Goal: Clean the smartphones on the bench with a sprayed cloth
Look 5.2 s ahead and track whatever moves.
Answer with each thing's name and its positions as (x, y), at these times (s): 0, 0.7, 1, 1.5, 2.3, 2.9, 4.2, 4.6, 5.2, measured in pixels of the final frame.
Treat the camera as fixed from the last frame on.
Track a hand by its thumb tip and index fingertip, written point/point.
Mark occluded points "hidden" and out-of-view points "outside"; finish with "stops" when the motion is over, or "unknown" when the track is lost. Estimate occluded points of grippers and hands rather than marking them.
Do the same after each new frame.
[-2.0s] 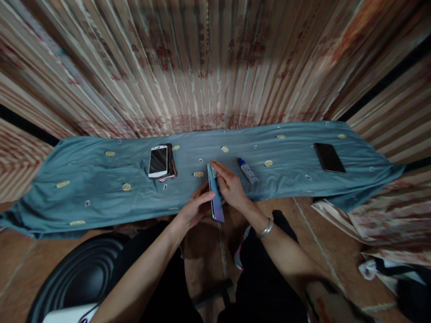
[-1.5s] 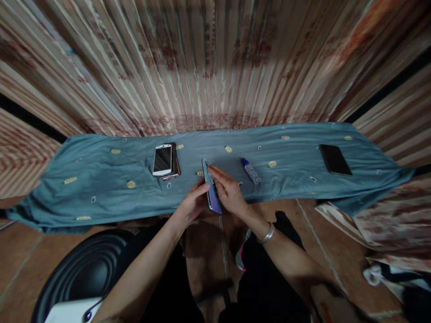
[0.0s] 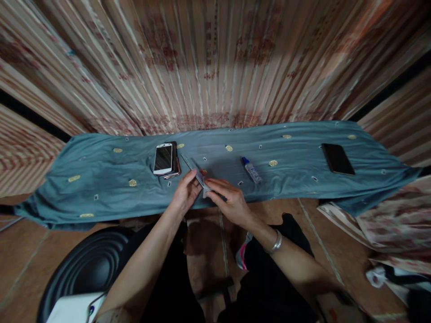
blue-purple smartphone with black screen: (199, 176) (199, 173) (209, 179) (214, 183) (226, 192) (225, 191) hidden (210, 178) (201, 176)
small gray cleaning cloth: (205, 188) (213, 195) (219, 185) (222, 179) (224, 169) (228, 170) (226, 172) (222, 173) (212, 178)
left hand: (197, 169)/(198, 171) (201, 173)/(204, 172) (211, 183)/(213, 176) (219, 190)/(217, 175) (231, 202)/(222, 179) (230, 197)/(223, 181) unknown
right hand: (208, 193)/(200, 182) (212, 187)/(209, 183) (215, 180)/(214, 177) (218, 175)/(217, 173) (226, 166)/(224, 164) (229, 166)/(222, 160) (226, 170)/(221, 163) (224, 171)/(218, 164) (216, 182)/(206, 174)

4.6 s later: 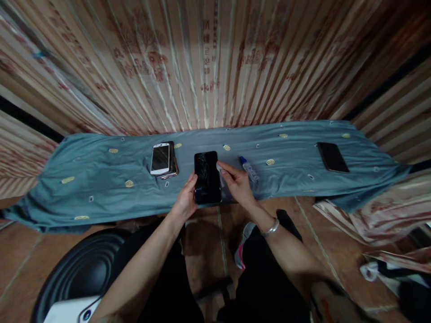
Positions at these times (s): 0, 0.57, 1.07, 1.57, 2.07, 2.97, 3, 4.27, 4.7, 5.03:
blue-purple smartphone with black screen: (207, 178) (198, 176) (189, 173) (197, 174) (208, 186) (203, 181) (203, 181) (191, 182) (195, 188) (189, 184)
small gray cleaning cloth: (220, 172) (210, 178) (202, 185) (193, 189) (199, 173) (210, 165) (210, 165) (188, 178) (205, 168) (206, 175)
left hand: (199, 174)/(201, 167) (189, 170)/(192, 165) (175, 166)/(186, 160) (180, 168)/(195, 164) (195, 174)/(207, 168) (194, 173)/(202, 165) (193, 173)/(202, 165) (182, 177)/(195, 171) (190, 178)/(200, 170) (185, 173)/(194, 166)
right hand: (221, 171)/(215, 164) (214, 182)/(203, 174) (207, 195)/(194, 188) (199, 198)/(185, 192) (207, 177)/(197, 168) (214, 169)/(207, 160) (214, 169)/(207, 160) (192, 188)/(180, 176) (210, 171)/(201, 160) (210, 178)/(203, 167)

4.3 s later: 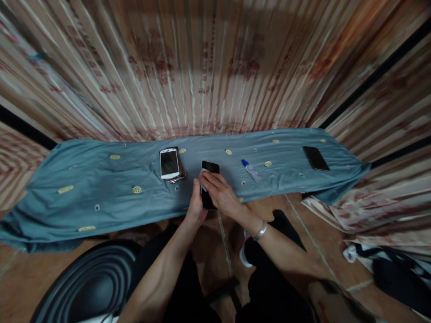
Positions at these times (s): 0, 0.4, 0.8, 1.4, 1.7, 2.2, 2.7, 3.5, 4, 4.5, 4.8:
blue-purple smartphone with black screen: (210, 182) (216, 187) (211, 184) (201, 177) (201, 175) (208, 172) (216, 156) (212, 153) (207, 158) stops
small gray cleaning cloth: (203, 179) (217, 170) (218, 176) (214, 201) (214, 202) (219, 193) (219, 171) (221, 168) (218, 173) (212, 174) (207, 175)
left hand: (196, 180)/(208, 174) (206, 179)/(213, 172) (202, 175)/(208, 168) (189, 171)/(195, 164) (190, 170)/(194, 165) (198, 167)/(204, 165) (199, 172)/(197, 168) (202, 173)/(198, 167) (201, 174)/(198, 168) (194, 174)/(191, 168) (185, 172)/(181, 167)
right hand: (207, 189)/(196, 178) (222, 173)/(213, 163) (222, 179)/(215, 169) (213, 195)/(211, 183) (214, 193)/(211, 188) (219, 183)/(222, 186) (221, 164)/(223, 166) (217, 162)/(219, 164) (213, 166)/(217, 167) unknown

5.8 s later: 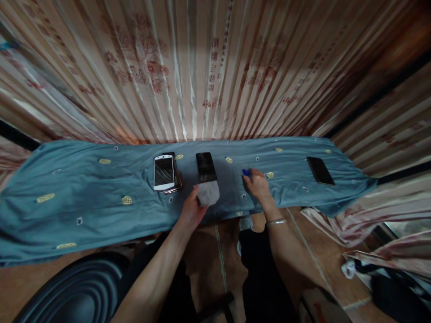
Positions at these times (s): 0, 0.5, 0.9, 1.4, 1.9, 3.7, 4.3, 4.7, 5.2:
small gray cleaning cloth: (208, 193) (205, 191) (204, 192) (204, 195) (207, 195) (205, 194) (226, 172) (210, 173) (196, 187)
small clear spray bottle with blue cap: (251, 179) (237, 193) (224, 196) (219, 200) (238, 183) (249, 188) stops
white smartphone: (164, 171) (164, 171) (164, 171) (164, 171) (164, 171) (153, 176) (206, 189) (210, 195) (201, 184)
left hand: (198, 186)/(204, 183) (193, 182)/(205, 180) (193, 182)/(204, 183) (198, 183)/(207, 184) (201, 189)/(206, 188) (161, 185)/(144, 174) (199, 193)/(209, 188) (207, 196)/(212, 191) (197, 193)/(202, 187)
right hand: (246, 176)/(247, 171) (232, 184)/(226, 176) (217, 199)/(213, 179) (217, 204)/(207, 187) (237, 189)/(235, 174) (211, 188)/(210, 187) (228, 174)/(222, 167) (211, 186)/(207, 170) (204, 203)/(195, 185)

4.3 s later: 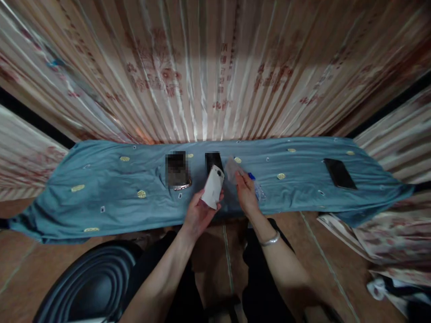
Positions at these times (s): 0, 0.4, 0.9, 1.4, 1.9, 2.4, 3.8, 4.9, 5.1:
small gray cleaning cloth: (233, 170) (217, 171) (203, 183) (219, 169) (225, 171) (218, 171) (196, 201) (211, 173) (216, 172)
white smartphone: (213, 187) (216, 192) (208, 181) (220, 191) (218, 186) (212, 183) (192, 187) (213, 196) (215, 197)
left hand: (206, 189)/(216, 186) (214, 193)/(219, 188) (204, 190)/(209, 184) (219, 197)/(226, 189) (214, 194)/(219, 186) (206, 190)/(212, 182) (178, 190)/(195, 185) (208, 197)/(216, 190) (209, 197)/(218, 192)
right hand: (235, 172)/(230, 165) (217, 183)/(215, 168) (210, 199)/(202, 181) (225, 175)/(219, 165) (228, 176)/(226, 163) (221, 187)/(217, 171) (204, 214)/(190, 202) (218, 183)/(209, 168) (222, 180)/(215, 165)

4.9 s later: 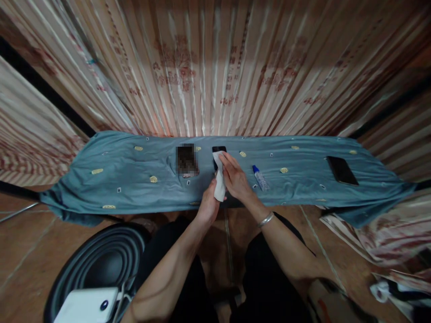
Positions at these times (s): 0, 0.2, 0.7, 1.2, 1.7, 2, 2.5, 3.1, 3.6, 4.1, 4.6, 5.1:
small gray cleaning cloth: (219, 159) (224, 159) (234, 161) (222, 174) (218, 184) (214, 183) (228, 160) (232, 157) (233, 161) (213, 175) (212, 180) (214, 183)
white smartphone: (220, 179) (222, 180) (225, 175) (217, 166) (214, 167) (217, 167) (224, 178) (228, 179) (227, 176) (219, 166) (214, 167) (211, 168)
left hand: (215, 180)/(223, 175) (217, 180)/(225, 177) (217, 178)/(225, 176) (208, 170)/(218, 165) (205, 170)/(215, 168) (207, 170)/(216, 171) (218, 176)/(226, 175) (224, 179)/(230, 176) (222, 177)/(229, 175) (210, 176)/(218, 168) (207, 176)/(215, 169) (205, 171)/(215, 169)
right hand: (225, 169)/(218, 155) (229, 166)/(223, 153) (234, 166)/(232, 155) (224, 180)/(222, 165) (222, 189)/(216, 175) (219, 190)/(211, 175) (233, 177)/(226, 158) (237, 173)/(233, 154) (235, 172)/(234, 155) (220, 185)/(213, 167) (214, 190)/(209, 172) (216, 192)/(212, 175)

